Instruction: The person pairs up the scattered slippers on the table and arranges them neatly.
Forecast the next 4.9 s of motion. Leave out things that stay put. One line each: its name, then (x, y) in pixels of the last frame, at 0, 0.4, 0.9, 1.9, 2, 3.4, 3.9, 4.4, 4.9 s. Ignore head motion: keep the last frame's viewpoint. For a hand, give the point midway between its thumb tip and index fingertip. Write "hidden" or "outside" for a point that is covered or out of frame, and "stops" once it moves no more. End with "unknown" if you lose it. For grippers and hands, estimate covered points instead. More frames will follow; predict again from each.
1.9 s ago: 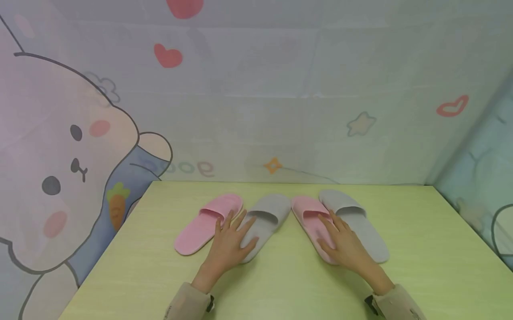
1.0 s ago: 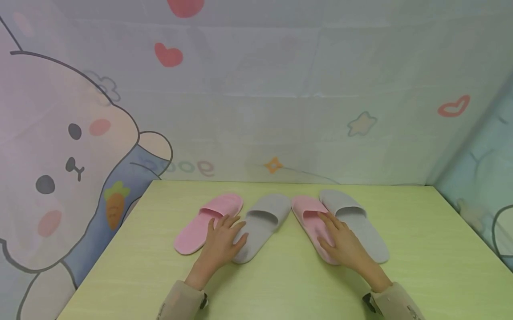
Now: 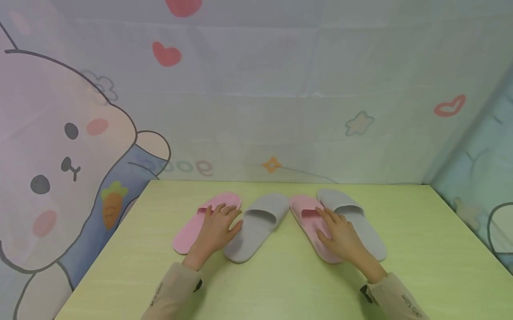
left hand: (241, 213) (240, 209) (239, 205) (232, 203) (231, 203) (228, 207) (229, 207) (229, 209) (228, 212)
right hand: (311, 216) (311, 214) (309, 210) (306, 205) (304, 205) (301, 210) (300, 210) stops

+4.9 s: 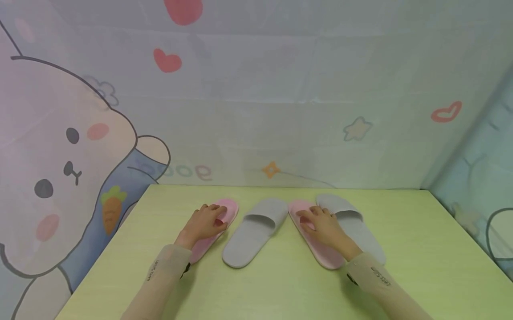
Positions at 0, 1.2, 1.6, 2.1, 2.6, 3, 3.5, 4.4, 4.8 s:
pink slipper: (208, 231) (208, 238) (207, 240) (204, 244) (204, 245) (202, 245) (200, 247) stops
pink slipper: (315, 233) (316, 235) (317, 239) (319, 246) (318, 245) (319, 248) (317, 253) (315, 265) (311, 268)
left hand: (226, 216) (224, 221) (223, 222) (220, 225) (219, 225) (217, 224) (217, 225) (215, 227) (215, 230)
right hand: (295, 216) (295, 218) (297, 220) (298, 222) (298, 221) (299, 226) (300, 233) (294, 250) (291, 253)

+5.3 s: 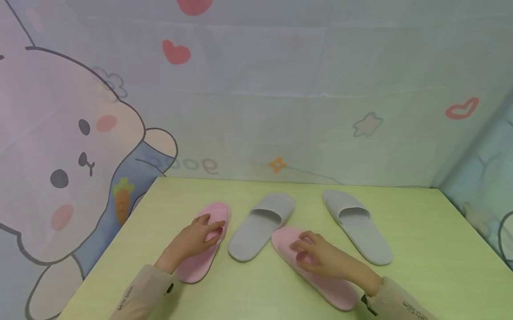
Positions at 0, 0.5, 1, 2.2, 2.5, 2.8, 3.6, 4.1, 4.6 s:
pink slipper: (204, 241) (205, 240) (205, 241) (205, 241) (204, 241) (202, 240) (200, 237) (199, 236) (197, 230)
pink slipper: (313, 266) (313, 266) (313, 266) (311, 268) (309, 268) (300, 269) (284, 264) (274, 262) (257, 258)
left hand: (222, 226) (226, 222) (226, 223) (225, 222) (223, 222) (221, 221) (218, 218) (218, 216) (214, 211)
right hand: (291, 250) (289, 247) (287, 249) (284, 250) (282, 251) (273, 250) (260, 243) (252, 240) (237, 233)

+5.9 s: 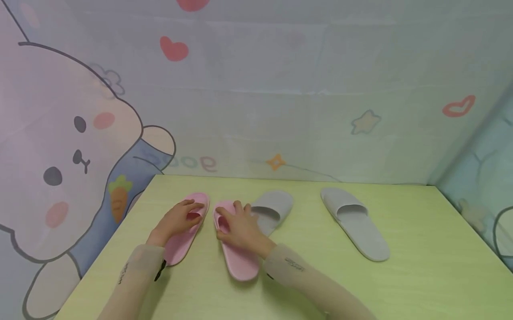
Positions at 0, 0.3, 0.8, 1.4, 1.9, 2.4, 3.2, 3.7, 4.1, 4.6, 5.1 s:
pink slipper: (236, 240) (232, 241) (232, 243) (233, 243) (233, 243) (233, 243) (233, 243) (233, 242) (232, 241) (230, 236) (227, 227)
left hand: (204, 208) (204, 208) (203, 208) (204, 208) (198, 212) (198, 224) (186, 246) (184, 250) (180, 251) (186, 248) (188, 242)
right hand: (218, 216) (215, 218) (214, 220) (222, 224) (228, 235) (235, 248) (238, 263) (240, 267) (238, 266) (231, 261) (224, 250)

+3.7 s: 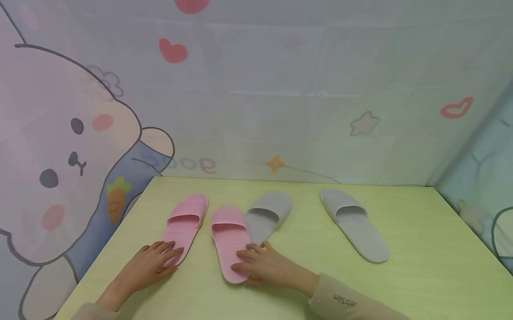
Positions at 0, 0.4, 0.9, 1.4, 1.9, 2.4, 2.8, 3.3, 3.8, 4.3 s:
pink slipper: (183, 230) (183, 229) (186, 227) (189, 222) (192, 217) (194, 214) (193, 210) stops
pink slipper: (232, 244) (231, 243) (229, 237) (226, 229) (225, 222) (225, 216) (224, 213) stops
left hand: (183, 252) (179, 253) (185, 249) (187, 244) (192, 238) (194, 233) (193, 229) (194, 227) (194, 227) (192, 233)
right hand: (238, 268) (237, 268) (230, 262) (223, 251) (222, 242) (220, 235) (218, 231) (218, 229) (218, 231) (214, 238)

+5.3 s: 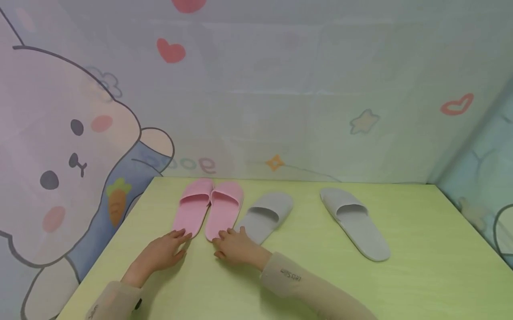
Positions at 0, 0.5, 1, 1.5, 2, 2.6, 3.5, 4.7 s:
left hand: (191, 238) (192, 236) (195, 233) (197, 231) (199, 231) (210, 228) (225, 231) (238, 235)
right hand: (216, 243) (218, 242) (221, 234) (223, 233) (223, 235) (232, 236) (250, 235) (287, 233)

